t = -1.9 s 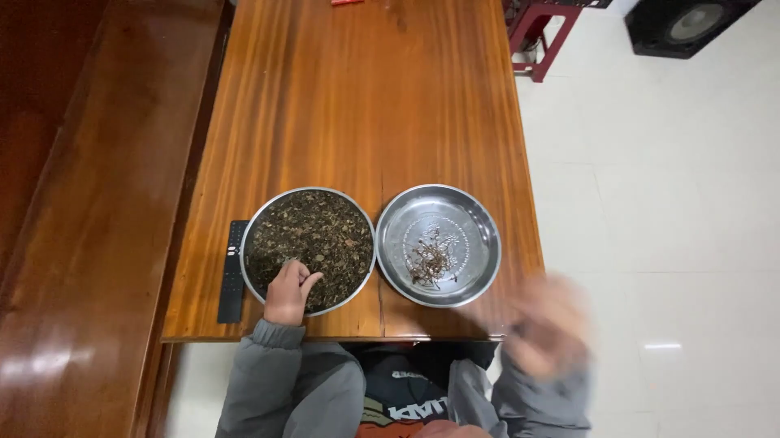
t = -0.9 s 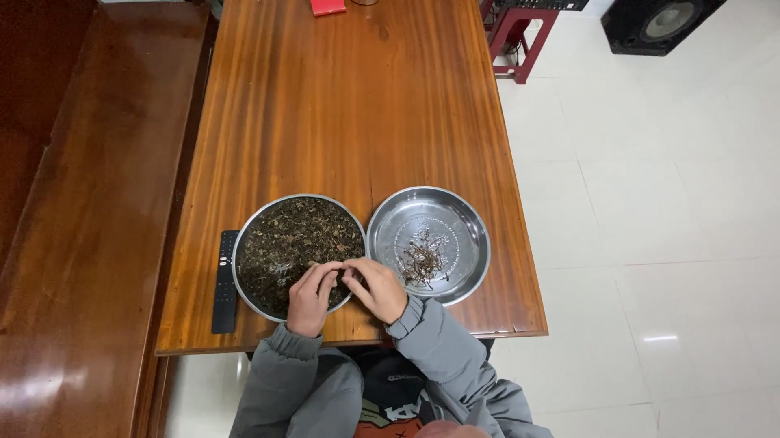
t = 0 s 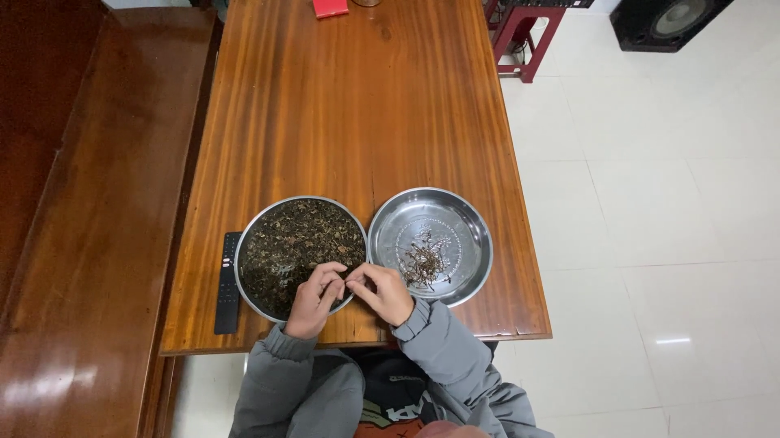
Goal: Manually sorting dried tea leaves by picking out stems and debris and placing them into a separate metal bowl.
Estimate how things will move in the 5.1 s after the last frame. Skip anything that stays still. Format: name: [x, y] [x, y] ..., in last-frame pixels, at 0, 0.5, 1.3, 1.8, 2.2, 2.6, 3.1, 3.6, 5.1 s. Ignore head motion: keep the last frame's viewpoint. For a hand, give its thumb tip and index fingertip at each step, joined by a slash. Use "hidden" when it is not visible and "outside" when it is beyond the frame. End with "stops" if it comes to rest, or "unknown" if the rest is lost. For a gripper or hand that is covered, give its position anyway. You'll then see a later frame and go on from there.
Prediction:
thin dried tea stem: [345, 282] [428, 257] hidden hidden hidden hidden hidden hidden hidden
left hand: [336, 277]/[344, 269] [300, 266]/[303, 257] [312, 284]/[312, 267] [314, 273]/[309, 262] [313, 271]/[309, 266] [319, 269]/[311, 275] [318, 264]/[314, 239] [310, 266]/[310, 258] [317, 260]/[316, 252]
right hand: [349, 280]/[349, 279] [426, 259]/[433, 261] [402, 275]/[407, 268] [399, 275]/[405, 268] [399, 277]/[404, 269] [398, 277]/[403, 271] stops

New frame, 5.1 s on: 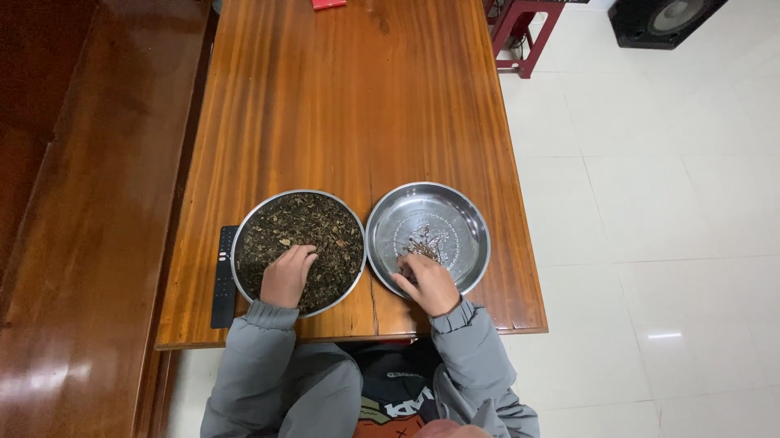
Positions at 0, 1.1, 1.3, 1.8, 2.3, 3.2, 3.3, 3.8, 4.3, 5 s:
left hand: [314, 255]/[313, 247] [304, 258]/[304, 240] [304, 256]/[300, 239] [300, 260]/[297, 256] [307, 262]/[298, 258] [317, 261]/[308, 240] [315, 260]/[307, 240] [311, 262]/[307, 247] stops

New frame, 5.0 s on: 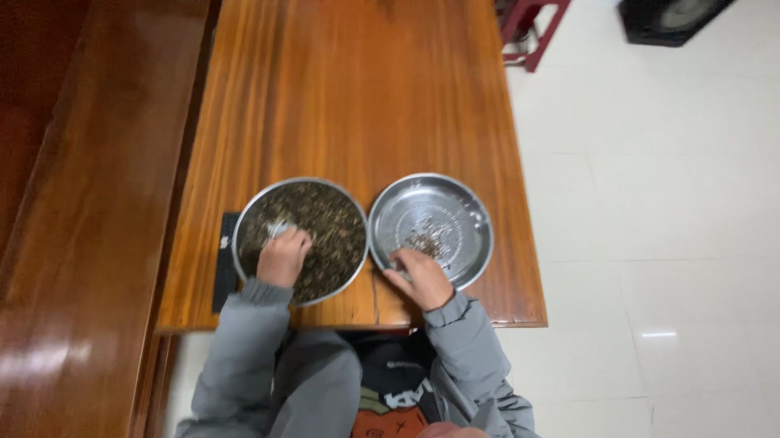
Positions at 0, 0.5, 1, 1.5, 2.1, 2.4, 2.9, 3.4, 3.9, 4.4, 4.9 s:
thin dried tea stem: hidden hidden hidden hidden [312, 246] [358, 268] [406, 253] hidden hidden hidden hidden
thin dried tea stem: hidden hidden hidden hidden hidden hidden hidden hidden hidden [369, 266] [413, 246]
left hand: [312, 239]/[308, 238] [296, 232]/[288, 229] [298, 219]/[305, 204] [302, 221]/[299, 210] [310, 254]/[313, 245] [359, 269]/[358, 269] [323, 241]/[315, 243] [299, 244]/[296, 233] [291, 249]/[295, 232] [371, 277]/[369, 272] [324, 265]/[321, 252]
right hand: [386, 271]/[392, 261] [385, 277]/[389, 265] [386, 276]/[391, 265] [385, 276]/[390, 264] [361, 277]/[363, 266] [356, 272]/[361, 267] [403, 253]/[407, 253] [398, 258]/[404, 252] [393, 262]/[398, 255] [369, 271]/[372, 267] [413, 249]/[416, 250]

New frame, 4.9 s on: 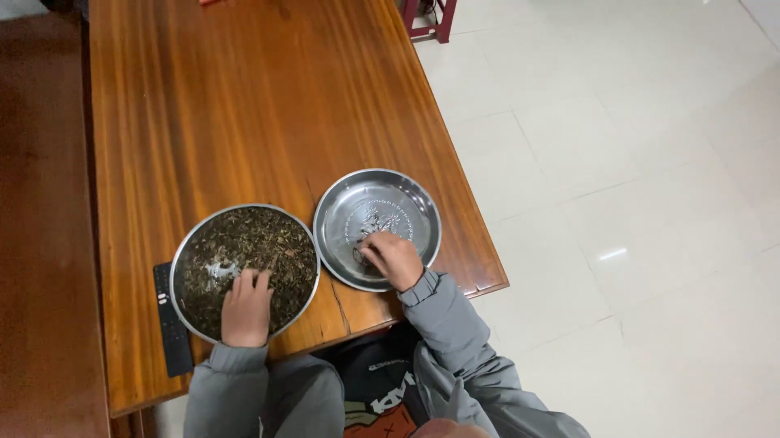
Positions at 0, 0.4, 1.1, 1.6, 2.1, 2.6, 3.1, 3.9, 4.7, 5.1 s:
thin dried tea stem: hidden hidden hidden [330, 274] [335, 274] [354, 253] hidden hidden hidden hidden
left hand: [277, 291]/[270, 278] [268, 286]/[258, 279] [275, 279]/[260, 286] [330, 277]/[324, 281] [316, 283]/[313, 278] [160, 336]/[142, 318] [197, 341]/[168, 317] stops
right hand: [361, 250]/[365, 250] [358, 254]/[363, 245] [348, 264]/[351, 256] [333, 276]/[331, 275] [335, 275]/[340, 280] [354, 256]/[360, 253] [345, 259]/[351, 256] [342, 262]/[349, 259] stops

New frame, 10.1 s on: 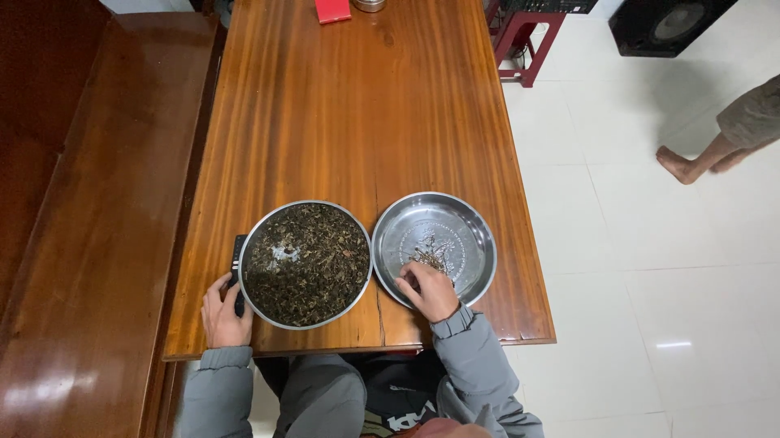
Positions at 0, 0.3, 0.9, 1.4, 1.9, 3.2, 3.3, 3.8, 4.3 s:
black remote control: [236, 281] [237, 281] [237, 279] [238, 280] [238, 280] [221, 277] stops
left hand: [248, 300]/[243, 285] [247, 300]/[242, 286] [248, 301]/[242, 283] [249, 301]/[240, 279] [249, 300]/[241, 279] [308, 269]/[309, 255] [309, 271]/[308, 259] [316, 247]/[303, 240] [325, 241]/[326, 230]

